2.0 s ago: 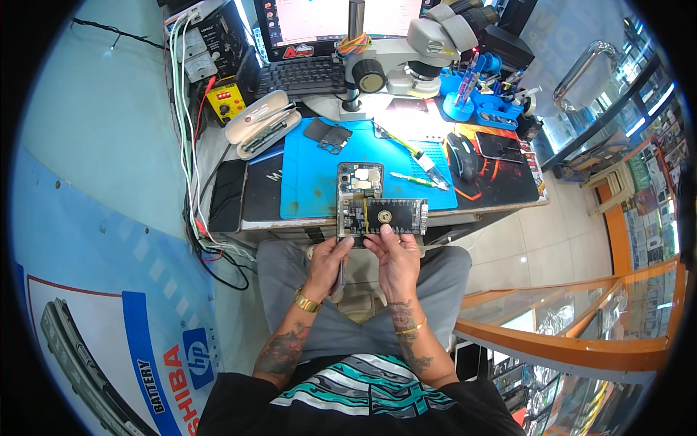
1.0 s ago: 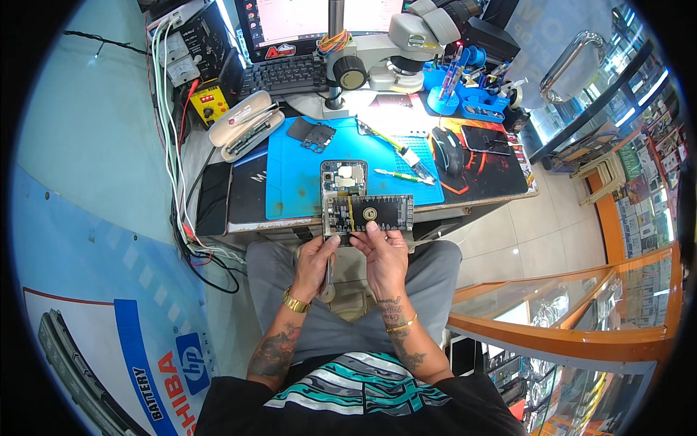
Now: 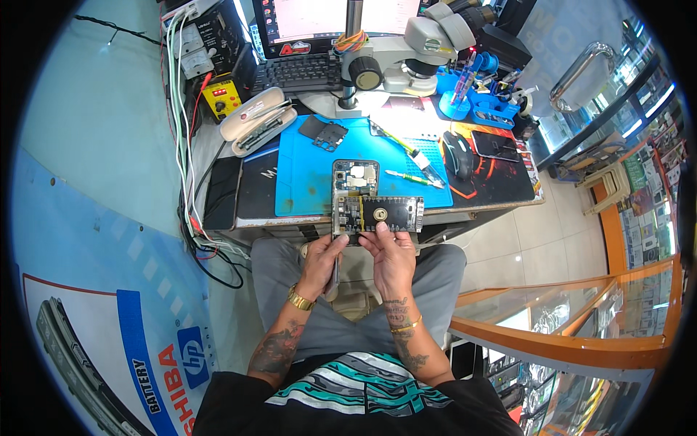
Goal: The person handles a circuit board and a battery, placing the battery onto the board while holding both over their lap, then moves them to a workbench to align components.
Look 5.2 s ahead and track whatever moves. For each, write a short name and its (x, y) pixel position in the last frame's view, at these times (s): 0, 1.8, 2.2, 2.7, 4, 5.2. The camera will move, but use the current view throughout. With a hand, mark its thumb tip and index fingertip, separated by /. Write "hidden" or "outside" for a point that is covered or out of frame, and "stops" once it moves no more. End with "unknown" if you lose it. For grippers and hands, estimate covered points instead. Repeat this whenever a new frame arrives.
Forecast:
black circuit board: (379, 214) (380, 214) (366, 209) (363, 202) stops
white phone battery: (332, 277) (335, 278) (315, 271) (307, 295) (368, 293) (362, 278)
opened phone with exposed internals: (355, 194) (341, 193) (316, 192) stops
left hand: (342, 237)/(344, 248) (338, 232)/(345, 241) (308, 218)/(326, 226) (290, 247)/(316, 274) (339, 296)/(342, 284) (338, 262)/(341, 254)
right hand: (383, 224)/(381, 222) (386, 224)/(383, 220) (376, 217)/(372, 217) (375, 212)/(367, 225) (383, 291)/(362, 283) (383, 293)/(360, 286)

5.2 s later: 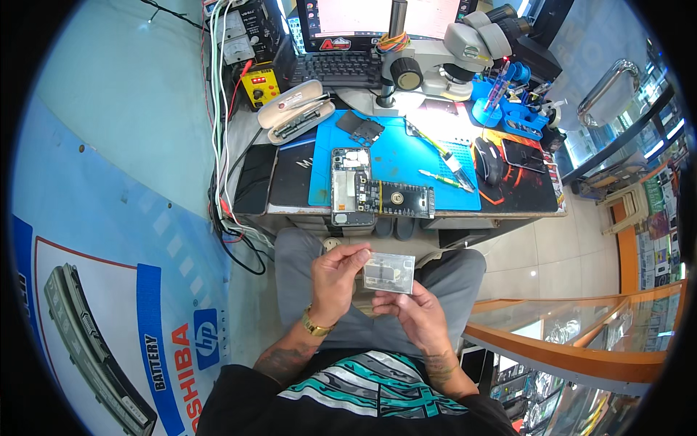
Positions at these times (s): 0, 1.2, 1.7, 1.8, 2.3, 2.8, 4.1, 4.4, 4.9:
black circuit board: (395, 198) (408, 215) (422, 243) (417, 244) (391, 309) (390, 318) (388, 323) stops
white phone battery: (389, 272) (438, 226) (458, 266) (454, 268) (440, 292) (428, 287) stops
left hand: (367, 256)/(370, 248) (404, 237)/(397, 201) (403, 254)/(397, 243) (400, 256)/(393, 244) (380, 287)/(388, 283) (379, 293)/(385, 294) (388, 301)/(384, 296) (388, 302)/(383, 296) (376, 292)/(382, 298)
right hand: (408, 289)/(386, 281) (439, 230)/(440, 221) (456, 270)/(460, 262) (451, 274)/(456, 264) (446, 292)/(447, 285) (435, 284)/(434, 277) (428, 290)/(428, 283) (415, 302)/(434, 268) (417, 298)/(445, 262)

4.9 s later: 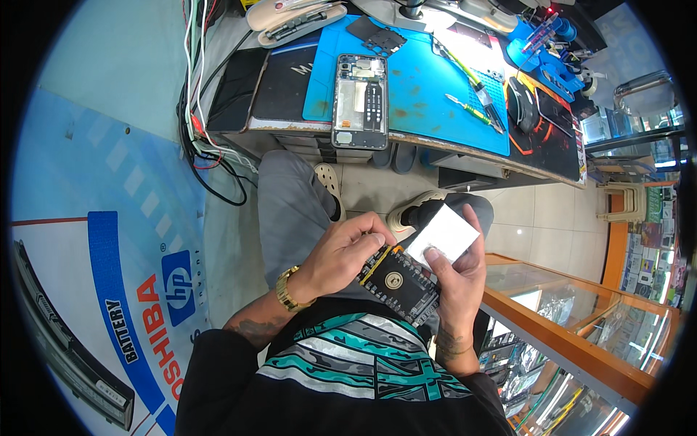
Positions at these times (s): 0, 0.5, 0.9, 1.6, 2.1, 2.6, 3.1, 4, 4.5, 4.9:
black circuit board: (394, 280) (393, 281) (394, 281) (394, 276) (390, 275) (360, 294) (358, 304) (371, 280) (374, 276) (375, 275)
white phone battery: (443, 238) (442, 238) (442, 238) (438, 241) (420, 221) (362, 254) (387, 253) (409, 239) stops
left hand: (380, 237)/(387, 245) (382, 240)/(389, 244) (392, 251)/(390, 244) (392, 256)/(396, 241) (386, 260)/(396, 238) (360, 279)/(376, 253) (350, 278)/(357, 240) (362, 259)/(365, 232) (362, 254)/(362, 229) (355, 253)/(363, 233)
right hand: (430, 250)/(465, 210) (429, 250)/(465, 209) (430, 250)/(464, 208) (429, 257)/(459, 214) (420, 267)/(437, 221) (374, 231)/(353, 256) (420, 271)/(384, 227) (408, 246)/(410, 225) (399, 265)/(406, 235) (399, 263)/(406, 236)

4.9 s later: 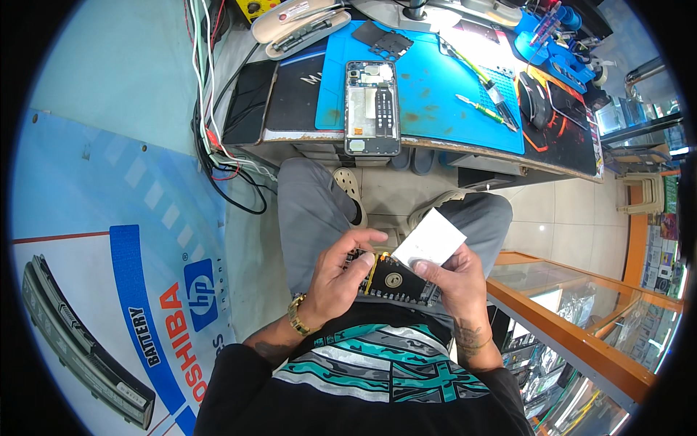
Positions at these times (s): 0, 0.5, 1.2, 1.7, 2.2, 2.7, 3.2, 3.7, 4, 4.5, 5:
black circuit board: (392, 279) (390, 281) (395, 270) (393, 262) (388, 270) (389, 275) (389, 272) (391, 275) (392, 275) (388, 274) (320, 196)
white phone battery: (429, 242) (427, 247) (435, 238) (436, 237) (428, 241) (428, 240) (430, 238) (431, 239) (432, 240) (427, 240) (332, 140)
left hand: (372, 258)/(380, 238) (379, 258)/(374, 236) (374, 255)/(378, 247) (375, 249)/(371, 224) (380, 254)/(379, 238) (378, 265)/(385, 248) (377, 261)/(385, 243) (376, 253)/(384, 243) (383, 250)/(385, 244) (381, 247)/(369, 239) (301, 183)/(280, 180)

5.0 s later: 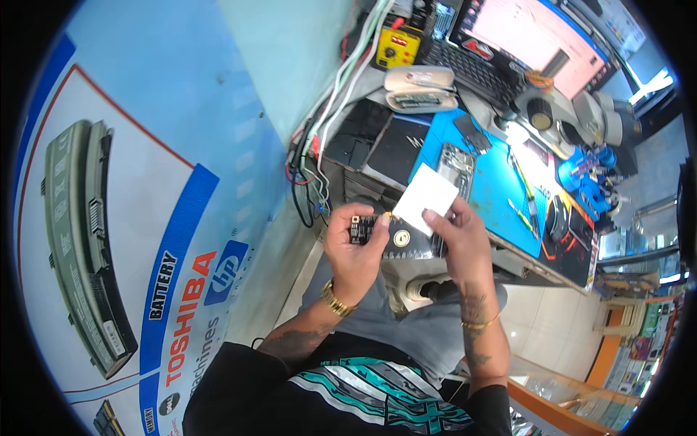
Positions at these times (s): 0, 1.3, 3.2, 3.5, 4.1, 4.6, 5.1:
black circuit board: (399, 238) (412, 268) (452, 253) (399, 183) (384, 173) (380, 167) (368, 154)
white phone battery: (425, 199) (441, 227) (480, 212) (390, 143) (374, 140) (362, 136) (355, 121)
black smartphone: (357, 133) (354, 146) (519, 149) stops
left hand: (387, 221)/(372, 211) (334, 165)/(335, 177) (432, 130)/(430, 117) (356, 204)/(366, 200) (381, 207)/(361, 169) (379, 200)/(361, 163) (364, 182)/(350, 147)
right hand: (428, 214)/(429, 195) (443, 241)/(440, 217) (483, 229)/(481, 204) (401, 152)/(391, 139) (381, 145)/(382, 138) (374, 134)/(385, 136) (371, 117)/(378, 117)

